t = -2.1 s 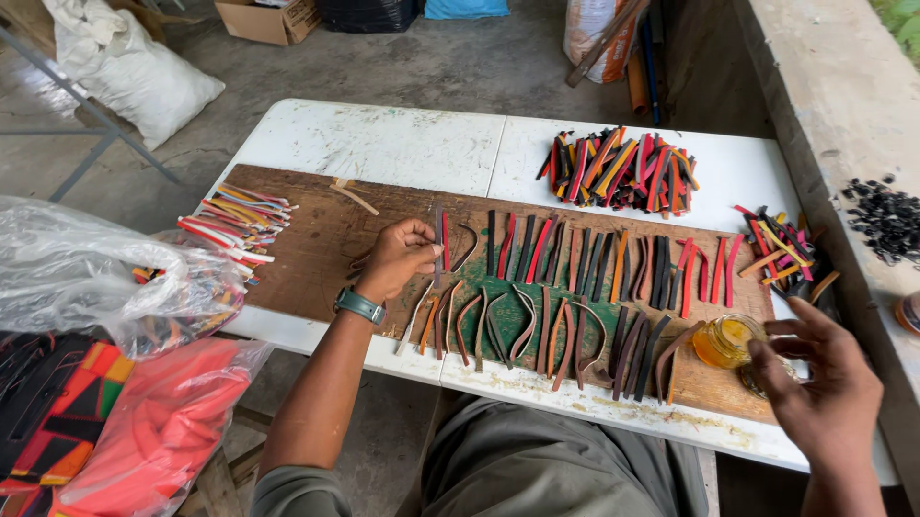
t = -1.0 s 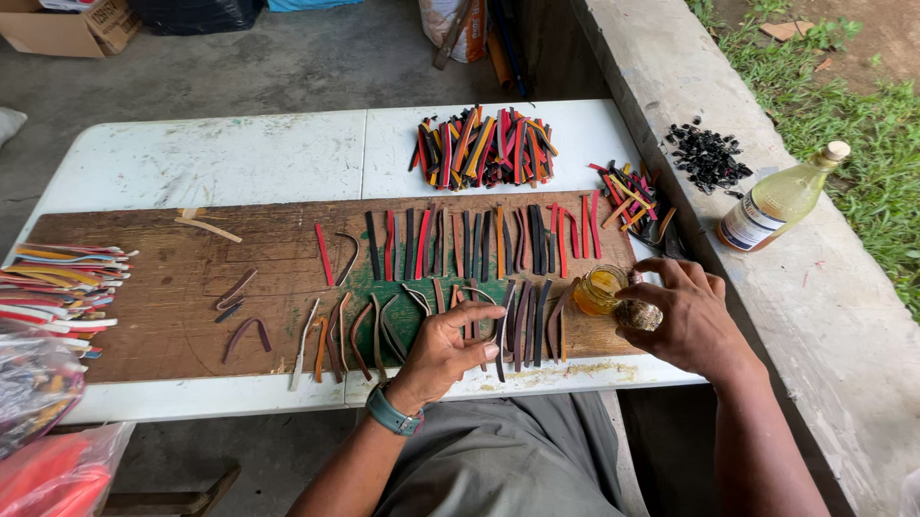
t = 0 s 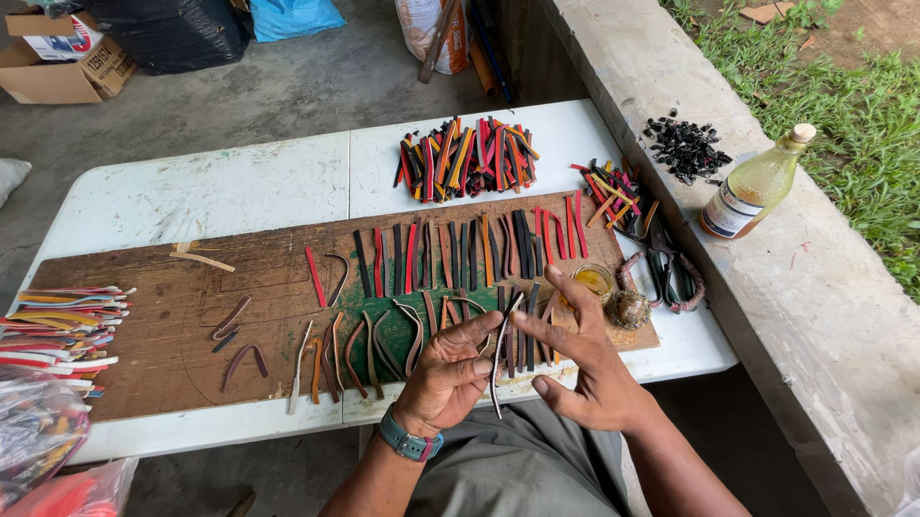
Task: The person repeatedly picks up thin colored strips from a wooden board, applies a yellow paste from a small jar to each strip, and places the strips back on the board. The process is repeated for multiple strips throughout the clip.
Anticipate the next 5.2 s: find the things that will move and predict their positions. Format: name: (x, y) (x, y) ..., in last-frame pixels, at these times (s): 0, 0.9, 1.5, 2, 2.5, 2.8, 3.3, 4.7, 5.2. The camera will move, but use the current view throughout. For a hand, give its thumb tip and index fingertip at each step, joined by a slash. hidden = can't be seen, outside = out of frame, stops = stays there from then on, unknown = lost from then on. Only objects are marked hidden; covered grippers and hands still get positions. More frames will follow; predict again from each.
dark gray strip with white edge: (499, 355) (494, 347) (490, 332) (462, 323) (483, 306) (481, 305) (492, 329) (279, 354) (283, 347)
left hand: (484, 363)/(495, 317) (482, 359)/(494, 311) (479, 362)/(489, 299) (455, 358)/(459, 293) (483, 343)/(475, 272) (481, 341)/(473, 271) (483, 366)/(483, 290) (287, 358)/(288, 319) (257, 346)/(256, 331)
right hand: (536, 386)/(521, 315) (525, 403)/(506, 350) (526, 399)/(510, 361) (603, 312)/(598, 294) (529, 406)/(493, 330) (535, 408)/(508, 356) (518, 378)/(494, 327) (589, 325)/(598, 265) (616, 309)/(638, 270)

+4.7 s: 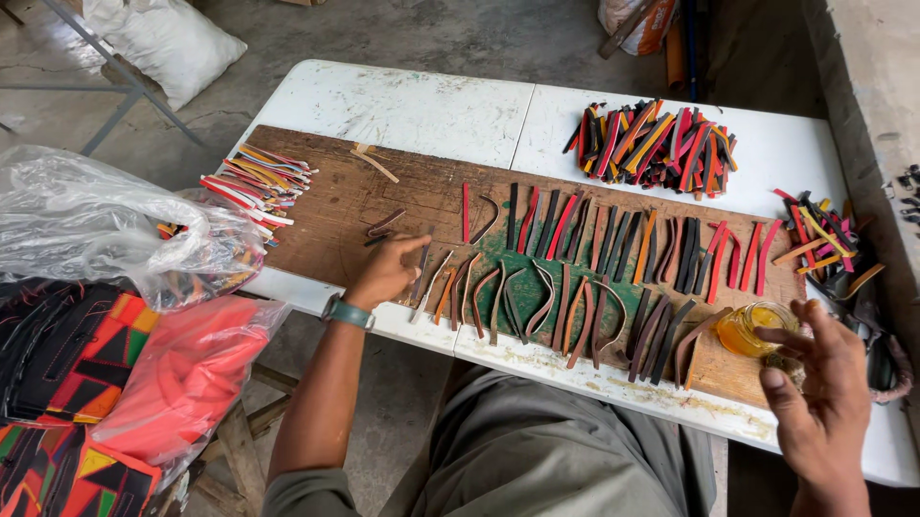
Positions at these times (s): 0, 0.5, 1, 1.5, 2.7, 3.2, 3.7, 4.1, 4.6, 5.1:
long curved maroon strip: hidden (399, 263) (385, 252) (579, 279) (675, 371) (670, 370) (669, 357) (667, 351) (659, 332) (668, 310)
left hand: (418, 276)/(429, 241) (394, 255)/(398, 241) (385, 243)/(385, 246) (573, 290)/(583, 254) (650, 361)/(680, 310) (646, 363)/(679, 309) (646, 346)/(667, 304) (646, 343)/(665, 310) (640, 335)/(652, 305) (649, 336)/(666, 289)
right hand: (768, 367)/(813, 306) (803, 362)/(858, 329) (770, 359)/(788, 317) (779, 378)/(785, 338) (695, 405)/(697, 338) (704, 419)/(708, 348) (695, 417)/(692, 350) (687, 404)/(694, 345) (707, 425)/(688, 334) (662, 405)/(673, 329)

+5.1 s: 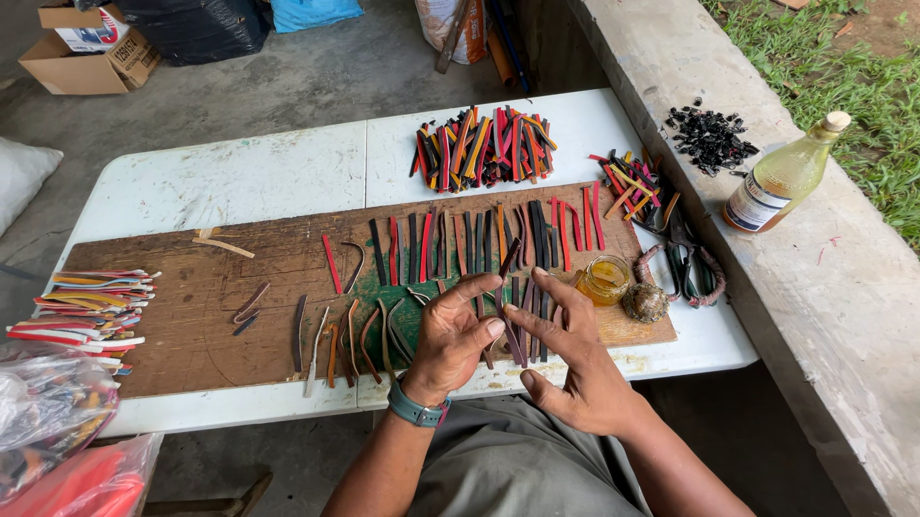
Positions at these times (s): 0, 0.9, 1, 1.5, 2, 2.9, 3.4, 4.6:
long curved maroon strip: (502, 299) (491, 300) (500, 301) (489, 294) (500, 298) (331, 334) (273, 347) (273, 347)
reddish-brown strip: (252, 302) (252, 302) (252, 302) (252, 302) (252, 302) (252, 302) (258, 302) (376, 265)
left hand: (499, 326)/(499, 281) (493, 334)/(486, 275) (499, 332)/(491, 273) (492, 326)/(481, 254) (498, 351)/(499, 270) (357, 344)/(346, 301) (255, 324)/(252, 310) (382, 288)/(378, 269)
right hand: (523, 382)/(510, 314) (585, 359)/(555, 288) (580, 384)/(521, 305) (534, 405)/(511, 325) (538, 378)/(512, 328) (583, 337)/(590, 283) (564, 350)/(568, 301) (621, 308)/(622, 274)

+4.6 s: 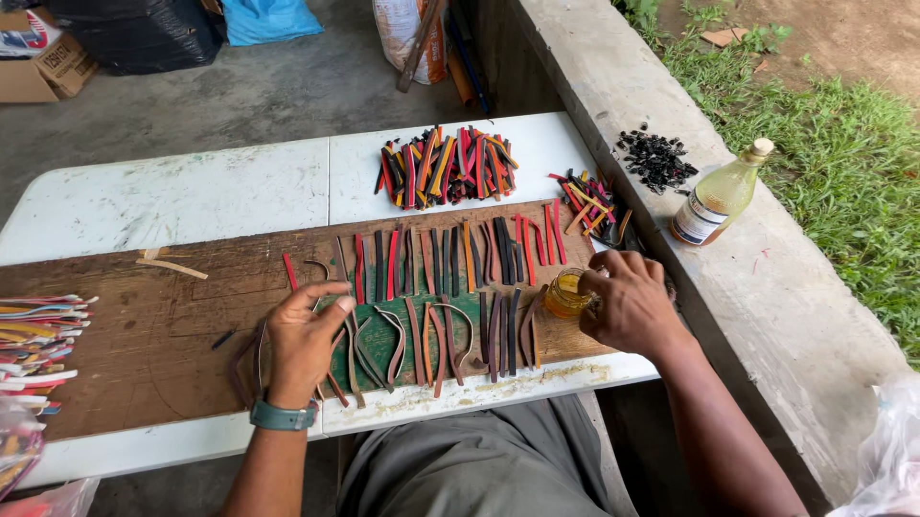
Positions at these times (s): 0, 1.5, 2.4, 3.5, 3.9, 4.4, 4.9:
reddish-brown strip: (344, 280) (490, 354) (482, 348) (467, 329) (461, 333) (205, 351) (223, 376)
left hand: (349, 304)/(345, 284) (476, 377)/(483, 327) (470, 362)/(470, 320) (463, 362)/(460, 303) (462, 366)/(460, 308) (234, 350)/(221, 315) (218, 379)/(190, 341)
right hand: (583, 319)/(583, 287) (519, 383)/(508, 309) (511, 404)/(495, 331) (519, 432)/(493, 380) (497, 417)/(484, 371) (596, 333)/(624, 270) (595, 331)/(623, 278)

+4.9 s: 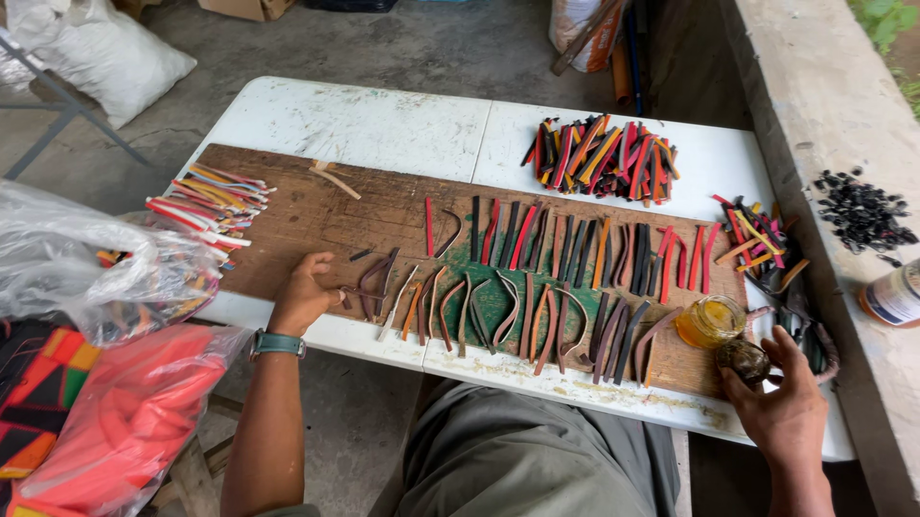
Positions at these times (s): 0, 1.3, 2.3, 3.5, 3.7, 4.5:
reddish-brown strip: (349, 294) hidden (373, 301) stops
light tan strip: (336, 181) (341, 180) (516, 264) (659, 377) stops
left hand: (341, 295)/(327, 255) (385, 172)/(354, 150) (513, 263)/(520, 248) (623, 371)/(650, 312) (623, 377)/(650, 310) (622, 374)/(643, 305)
right hand: (724, 375)/(782, 329) (764, 373)/(820, 337) (696, 353)/(714, 321) (696, 419)/(686, 333) (678, 419)/(678, 336) (672, 415)/(666, 342)

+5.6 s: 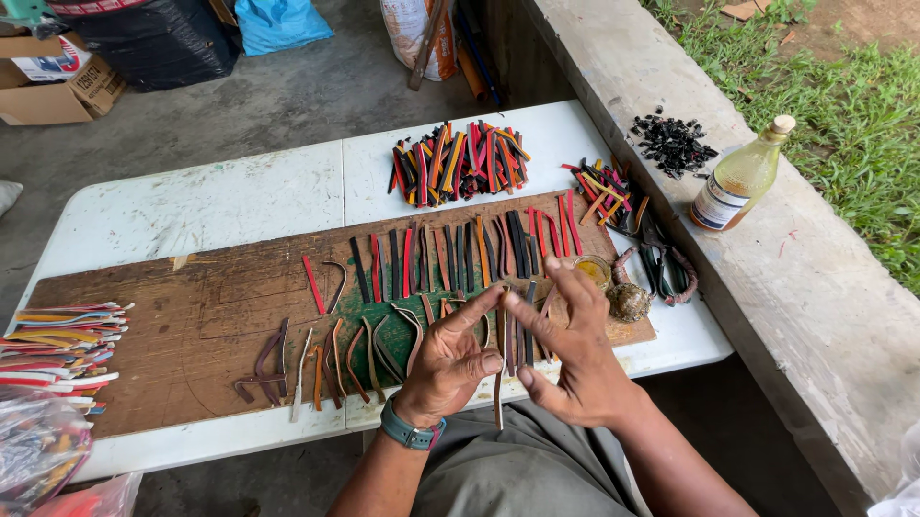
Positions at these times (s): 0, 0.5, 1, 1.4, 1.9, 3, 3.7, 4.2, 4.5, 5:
light tan strip: (500, 359) (494, 338) (487, 324) (478, 324) (481, 330) (492, 330) (489, 315) (491, 321) (485, 315) (492, 323)
left hand: (497, 362)/(499, 288) (486, 340)/(483, 300) (483, 337)/(478, 289) (475, 346)/(469, 290) (473, 356)/(471, 289) (484, 359)/(492, 285) (483, 356)/(484, 273) (487, 366)/(487, 277) (483, 356)/(480, 273) (489, 363)/(491, 275)
right hand: (524, 375)/(513, 306) (543, 383)/(498, 317) (509, 385)/(499, 325) (594, 293)/(594, 274) (582, 304)/(578, 278) (521, 380)/(503, 324) (514, 403)/(496, 362) (516, 400)/(496, 337) (532, 416)/(496, 357) (513, 398)/(499, 346)

